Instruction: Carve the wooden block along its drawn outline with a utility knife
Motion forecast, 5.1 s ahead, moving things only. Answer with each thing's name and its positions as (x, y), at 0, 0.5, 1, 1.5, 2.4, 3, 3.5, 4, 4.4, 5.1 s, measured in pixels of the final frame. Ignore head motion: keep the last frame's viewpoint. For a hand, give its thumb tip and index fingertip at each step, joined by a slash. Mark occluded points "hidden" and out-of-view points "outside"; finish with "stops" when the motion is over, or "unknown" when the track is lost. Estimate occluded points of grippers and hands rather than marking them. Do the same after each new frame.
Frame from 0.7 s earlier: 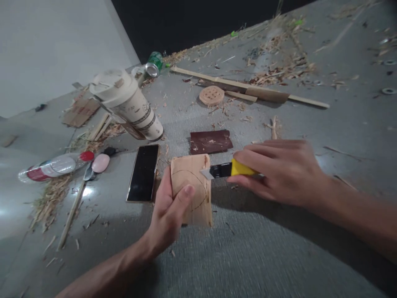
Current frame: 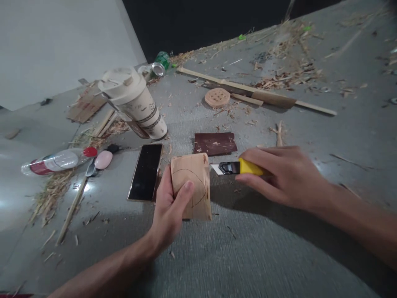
wooden block with drawn circle: (192, 186) (196, 194) (227, 237) (192, 194) (223, 239) (191, 192) (195, 194) (199, 202) (186, 186) (185, 185)
yellow utility knife: (244, 168) (238, 177) (292, 107) (233, 177) (298, 105) (235, 177) (233, 182) (243, 163) (238, 174) (227, 197)
left hand: (192, 176)/(188, 164) (201, 187)/(195, 173) (228, 233)/(213, 210) (198, 180)/(191, 171) (222, 234)/(209, 210) (195, 177)/(188, 169) (193, 174)/(194, 170) (198, 185)/(199, 186) (180, 168)/(185, 167) (177, 166)/(183, 163)
right hand: (236, 177)/(247, 171) (232, 188)/(244, 179) (273, 117)/(294, 130) (226, 187)/(241, 181) (274, 116)/(296, 130) (227, 187)/(240, 179) (228, 192)/(241, 184) (236, 167)/(251, 163) (233, 184)/(243, 176) (222, 211)/(235, 199)

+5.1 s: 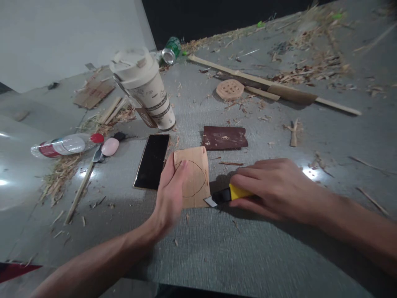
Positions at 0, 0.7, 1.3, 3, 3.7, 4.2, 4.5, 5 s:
yellow utility knife: (235, 192) (238, 194) (239, 186) (241, 185) (244, 176) (240, 191) (239, 187) (240, 181)
right hand: (230, 205)/(243, 195) (234, 207)/(247, 196) (231, 198)/(247, 189) (235, 197)/(249, 189) (237, 189)/(251, 181) (236, 203)/(250, 193) (234, 197)/(248, 190) (237, 185)/(250, 179)

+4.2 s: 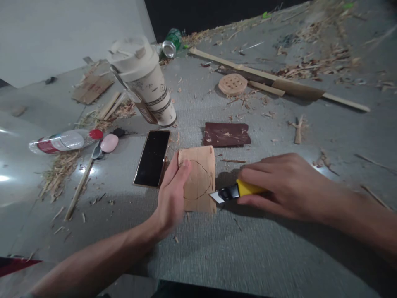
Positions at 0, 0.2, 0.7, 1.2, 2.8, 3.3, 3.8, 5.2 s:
yellow utility knife: (243, 189) (242, 185) (242, 179) (242, 186) (241, 182) (264, 148) (243, 183) (249, 170)
right hand: (239, 201)/(252, 191) (236, 195)/(251, 188) (239, 183)/(252, 177) (236, 197)/(250, 187) (235, 192)/(250, 185) (252, 159)/(270, 159) (237, 193)/(252, 186) (240, 179)/(257, 175)

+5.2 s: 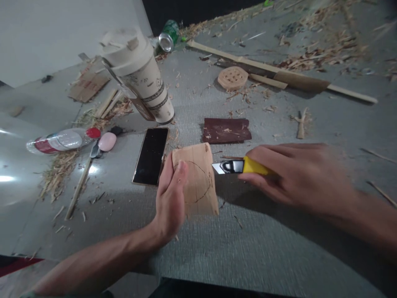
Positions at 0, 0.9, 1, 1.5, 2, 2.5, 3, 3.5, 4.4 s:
yellow utility knife: (248, 166) (242, 180) (242, 180) (243, 178) (253, 163) (246, 179) (243, 182) (242, 180) (247, 182)
right hand: (239, 177)/(257, 171) (235, 191)/(252, 184) (235, 190)/(252, 184) (236, 188)/(253, 181) (244, 171)/(263, 168) (238, 191)/(254, 183) (237, 193)/(253, 185) (234, 191)/(251, 184) (241, 193)/(256, 184)

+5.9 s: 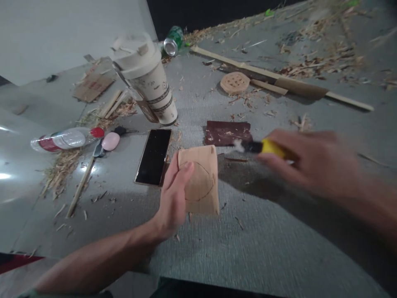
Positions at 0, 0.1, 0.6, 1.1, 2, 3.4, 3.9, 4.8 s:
wooden block with drawn circle: (199, 180) (197, 178) (205, 187) (202, 183) (210, 197) (199, 179) (200, 179) (198, 176)
yellow utility knife: (267, 147) (248, 172) (251, 173) (252, 166) (282, 137) (247, 186) (246, 177) (244, 187)
left hand: (191, 162)/(197, 162) (191, 160)/(193, 156) (199, 165)/(201, 162) (195, 161)/(198, 157) (204, 169)/(208, 174) (194, 157)/(199, 153) (196, 160)/(202, 162) (190, 156)/(196, 150)
right hand: (261, 152)/(276, 155) (245, 178)/(257, 174) (244, 185)/(257, 178) (243, 180)/(257, 173) (265, 148)/(283, 149) (243, 197)/(256, 190) (244, 183)/(258, 174) (239, 199)/(253, 189)

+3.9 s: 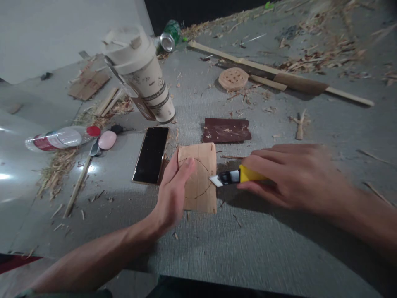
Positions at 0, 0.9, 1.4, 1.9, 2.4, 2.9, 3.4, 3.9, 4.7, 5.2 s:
yellow utility knife: (244, 175) (242, 185) (246, 171) (242, 179) (243, 179) (245, 171) (247, 179) (246, 179) stops
left hand: (193, 158)/(200, 160) (187, 154)/(193, 148) (193, 156)/(197, 154) (193, 156)/(195, 154) (193, 156)/(198, 154) (192, 157)/(198, 155) (192, 159)/(199, 158) (192, 160)/(199, 162) (187, 153)/(194, 149) (192, 158)/(197, 154)
right hand: (241, 180)/(256, 171) (237, 197)/(251, 187) (239, 180)/(253, 172) (236, 192)/(251, 183) (237, 191)/(251, 180) (244, 172)/(259, 168) (240, 191)/(255, 180) (241, 190)/(256, 183) (240, 186)/(255, 178) (238, 191)/(253, 183)

